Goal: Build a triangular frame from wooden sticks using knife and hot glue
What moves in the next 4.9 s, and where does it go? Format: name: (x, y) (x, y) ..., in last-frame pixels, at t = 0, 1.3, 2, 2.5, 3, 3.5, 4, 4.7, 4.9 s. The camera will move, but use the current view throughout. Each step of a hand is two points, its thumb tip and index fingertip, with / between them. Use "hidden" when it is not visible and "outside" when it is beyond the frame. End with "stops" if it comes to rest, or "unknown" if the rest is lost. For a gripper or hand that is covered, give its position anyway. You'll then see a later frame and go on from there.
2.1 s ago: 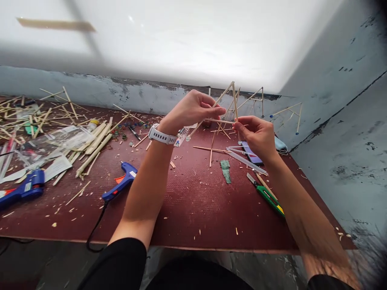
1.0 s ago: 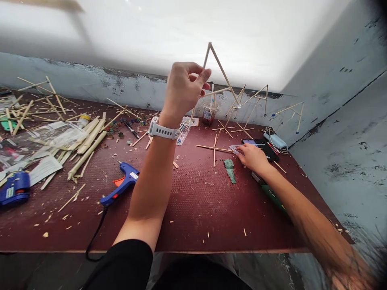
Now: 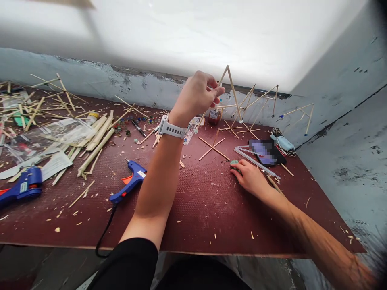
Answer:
A-shaped wooden stick frame: (224, 98) (236, 81) (236, 81) (214, 79) (230, 82) (227, 78) (216, 90) (230, 113) (233, 115)
left hand: (229, 89)/(223, 94) (234, 71)/(225, 78) (232, 70)/(225, 78) (211, 67)/(208, 75) (223, 70)/(219, 76) (219, 67)/(216, 73) (215, 80)/(210, 87) (234, 104)/(229, 109) (237, 108)/(231, 114)
right hand: (233, 170)/(230, 168) (218, 111)/(212, 105) (232, 111)/(231, 114) (273, 128)/(272, 135) (216, 142)/(218, 126) (211, 134)/(208, 136) (254, 122)/(252, 133) (253, 92)/(239, 100) (238, 118)/(230, 112)

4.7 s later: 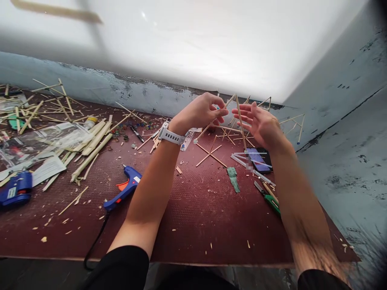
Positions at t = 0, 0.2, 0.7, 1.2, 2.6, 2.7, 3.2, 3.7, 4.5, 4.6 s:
A-shaped wooden stick frame: (227, 122) (230, 124) (227, 130) (230, 137) (231, 137) (230, 137) (233, 132) (236, 129) stops
left hand: (231, 114)/(226, 118) (233, 118)/(228, 123) (230, 123)/(227, 128) (234, 130)/(230, 135) (234, 133)/(228, 137) (234, 132)/(227, 137) (236, 123)/(228, 129) (238, 121)/(230, 126) (238, 118)/(229, 124) (236, 117)/(230, 123)
right hand: (248, 104)/(236, 110) (234, 127)/(227, 121) (249, 109)/(253, 106) (235, 125)/(230, 120) (242, 122)/(240, 124) (247, 117)/(246, 120) (235, 146)/(232, 129) (233, 147)/(227, 141) (230, 148)/(234, 148) (234, 141)/(236, 142)

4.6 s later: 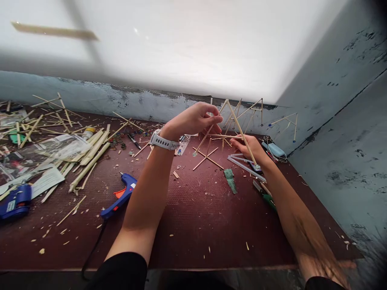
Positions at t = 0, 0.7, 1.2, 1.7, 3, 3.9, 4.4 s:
A-shaped wooden stick frame: (226, 129) (229, 132) (228, 133) (224, 130) (216, 122) stops
left hand: (226, 120)/(220, 126) (230, 124)/(222, 129) (228, 125)/(220, 130) (225, 121)/(217, 126) (216, 132)/(215, 127) stops
right hand: (228, 143)/(230, 143) (246, 128)/(245, 133) (235, 151)/(227, 145) (258, 123)/(257, 127) (225, 134)/(224, 133) stops

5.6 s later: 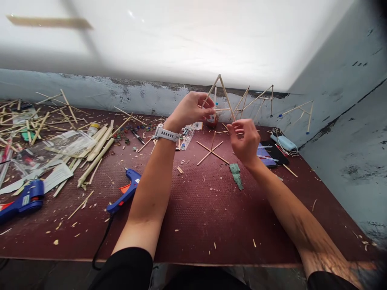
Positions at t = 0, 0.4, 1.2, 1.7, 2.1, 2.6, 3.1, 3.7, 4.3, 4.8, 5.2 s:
A-shaped wooden stick frame: (218, 102) (217, 101) (217, 102) (217, 102) (216, 101) (216, 101) (216, 103) (216, 107) (217, 109) (217, 112) (217, 113)
right hand: (230, 126)/(229, 125) (216, 135)/(212, 134) (215, 136)/(212, 135) (212, 135)/(211, 135) (212, 135)/(212, 135) (214, 138)/(213, 138) (222, 144)/(219, 140) (208, 141)/(211, 144) stops

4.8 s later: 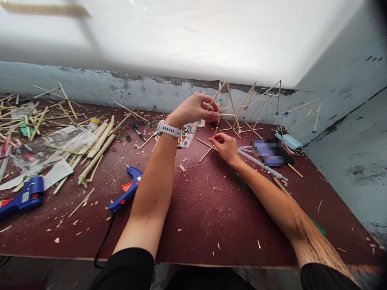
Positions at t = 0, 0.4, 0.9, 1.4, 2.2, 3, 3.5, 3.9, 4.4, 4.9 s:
right hand: (209, 139)/(212, 141) (209, 139)/(212, 141) (209, 139)/(211, 141) (209, 139)/(211, 141) (209, 139)/(211, 141) (209, 139)/(211, 141) (209, 139)/(211, 141) (209, 139)/(211, 141) (213, 131)/(213, 127) (215, 125)/(212, 124)

